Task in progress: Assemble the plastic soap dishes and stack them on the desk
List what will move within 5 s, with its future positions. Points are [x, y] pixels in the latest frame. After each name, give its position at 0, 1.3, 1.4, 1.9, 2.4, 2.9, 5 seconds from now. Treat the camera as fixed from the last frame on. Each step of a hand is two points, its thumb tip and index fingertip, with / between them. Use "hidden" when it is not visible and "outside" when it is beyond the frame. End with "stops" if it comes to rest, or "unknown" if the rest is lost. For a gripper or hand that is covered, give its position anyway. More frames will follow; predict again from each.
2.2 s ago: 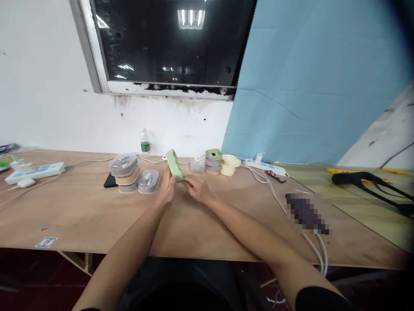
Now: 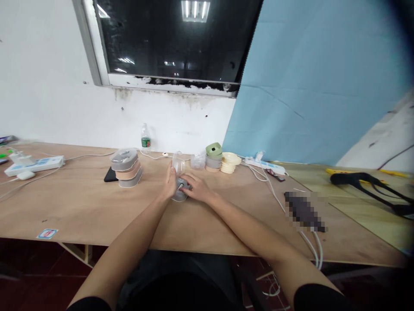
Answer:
gray soap dish tray: [182, 189] [176, 181] [176, 181] [176, 181] [176, 180] [175, 179] [181, 157]
clear soap dish lid: [178, 165] [196, 155] stops
left hand: [172, 168]/[174, 161] [178, 189]/[177, 178] [178, 189]/[177, 179] [178, 188]/[178, 180] [178, 186]/[178, 179] [179, 186]/[177, 179] [175, 175]/[173, 168]
right hand: [182, 187]/[178, 178] [194, 157]/[195, 156] [194, 158]/[195, 157] [194, 158]/[194, 157] [193, 158]/[195, 156] [191, 161]/[194, 157] [192, 174]/[184, 170]

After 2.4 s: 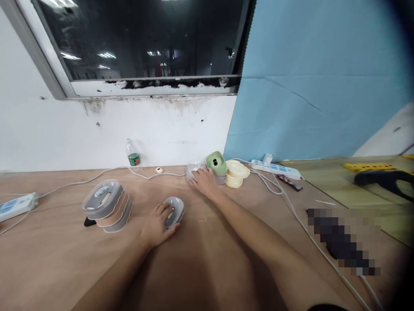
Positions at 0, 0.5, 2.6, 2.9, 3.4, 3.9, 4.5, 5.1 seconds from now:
gray soap dish tray: [173, 212] [172, 210] [176, 185] [215, 152] [213, 160] stops
cream soap dish base: hidden hidden [175, 221] [176, 217] [177, 215] [178, 213] [262, 155] [238, 165]
left hand: [177, 223]/[176, 210] [177, 222]/[175, 210] [170, 215]/[167, 199] [183, 223]/[174, 208] [184, 232]/[177, 209] [176, 224]/[177, 209] [137, 208]/[131, 198] [121, 201]/[94, 195]
right hand: [191, 178]/[193, 173] [190, 182]/[192, 174] [191, 211]/[181, 206] [223, 168]/[215, 163] [214, 166]/[210, 164] [190, 208]/[185, 196] [258, 165]/[257, 167] [244, 168]/[244, 169]

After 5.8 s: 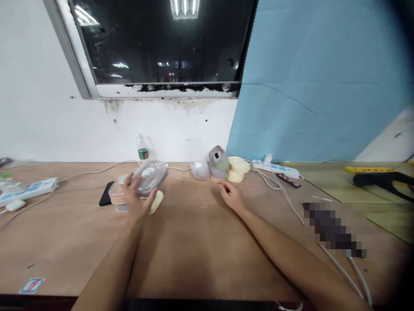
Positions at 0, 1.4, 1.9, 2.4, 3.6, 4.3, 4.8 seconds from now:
gray soap dish tray: [150, 180] [193, 211] [192, 211] [191, 215] [192, 215] [197, 219] [198, 225]
clear soap dish lid: [149, 174] [195, 194] [197, 160] hidden [194, 166] stops
left hand: [155, 189]/[141, 177] [192, 224]/[180, 186] [192, 223]/[186, 193] [194, 228]/[191, 197] [194, 229]/[193, 206] [197, 235]/[197, 211] [197, 239]/[198, 214]
right hand: [221, 185]/[218, 183] [206, 191]/[208, 198] [205, 168]/[206, 169] unknown

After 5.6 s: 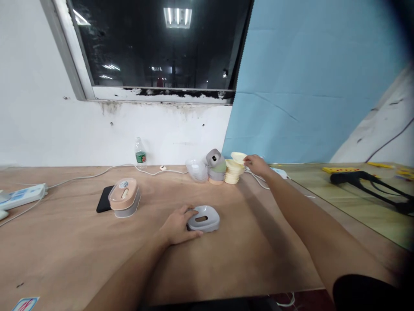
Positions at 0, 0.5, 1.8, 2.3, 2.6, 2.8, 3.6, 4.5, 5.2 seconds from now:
gray soap dish tray: [203, 219] [202, 217] hidden hidden hidden [212, 158] stops
peach soap dish tray: [124, 194] [124, 194] [124, 194] [124, 194] [124, 194] [124, 194] [135, 190] [184, 205] [185, 202]
clear soap dish lid: [123, 188] [123, 188] [123, 188] [123, 188] [123, 188] [123, 188] [135, 183] [184, 199] [181, 185]
left hand: [201, 236]/[200, 213] [199, 227]/[198, 210] [171, 196]/[173, 191] [181, 202]/[183, 199] [183, 203]/[184, 199] [184, 206]/[183, 200] [147, 192]/[136, 183] [186, 212]/[182, 194] [175, 203]/[171, 185]

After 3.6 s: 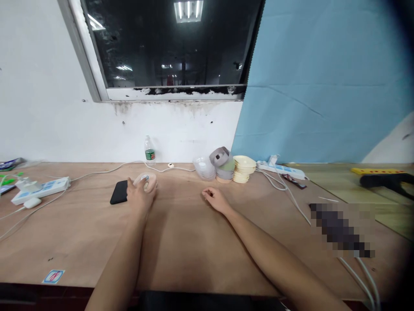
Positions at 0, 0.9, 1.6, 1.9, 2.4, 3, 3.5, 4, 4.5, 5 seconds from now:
peach soap dish tray: [144, 186] [190, 202] [190, 199] [189, 203] [189, 203] [188, 198] [192, 199] [194, 198] [187, 191] [192, 200]
clear soap dish lid: [144, 180] [190, 196] [186, 182] [184, 162] [200, 167] stops
cream soap dish base: hidden hidden hidden hidden hidden hidden hidden hidden [210, 189] [261, 161]
left hand: [154, 188]/[145, 180] [191, 209]/[187, 191] [180, 199]/[176, 182] [187, 200]/[177, 183] [194, 213]/[187, 194] [191, 206]/[184, 192] [190, 205]/[186, 194] [189, 200]/[186, 193] [183, 194]/[180, 191] [191, 204]/[186, 195]
right hand: [203, 193]/[202, 195] [202, 193]/[200, 194] [182, 208]/[178, 204] [189, 180]/[185, 178] [203, 168]/[203, 168] [203, 195]/[197, 188] [206, 197]/[203, 194] [207, 197]/[204, 194] [221, 187]/[220, 183] [272, 163]/[281, 162]

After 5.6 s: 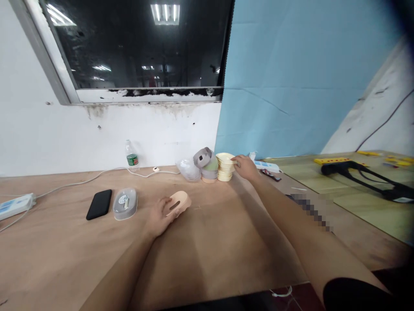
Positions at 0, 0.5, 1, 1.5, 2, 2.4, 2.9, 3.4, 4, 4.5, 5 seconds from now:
peach soap dish tray: [177, 204] [181, 206] [184, 209] [202, 190] [211, 192] [211, 196] stops
gray soap dish tray: [125, 205] [125, 205] [125, 205] [126, 200] [147, 200] [165, 204] [167, 206] [160, 206] [158, 199] [146, 191] [146, 190]
clear soap dish lid: [125, 200] [125, 200] [125, 200] [125, 196] [146, 196] [164, 200] [173, 198] [197, 207] [182, 202] [166, 196] [166, 196]
right hand: [236, 165]/[231, 160] [222, 180]/[218, 176] [200, 209]/[192, 202] [212, 192]/[212, 190] [224, 193]/[217, 186] [228, 192]/[218, 183] [185, 226]/[178, 214] [192, 227]/[184, 218] [196, 208]/[188, 208] [184, 197]/[174, 192] [167, 204]/[162, 203]

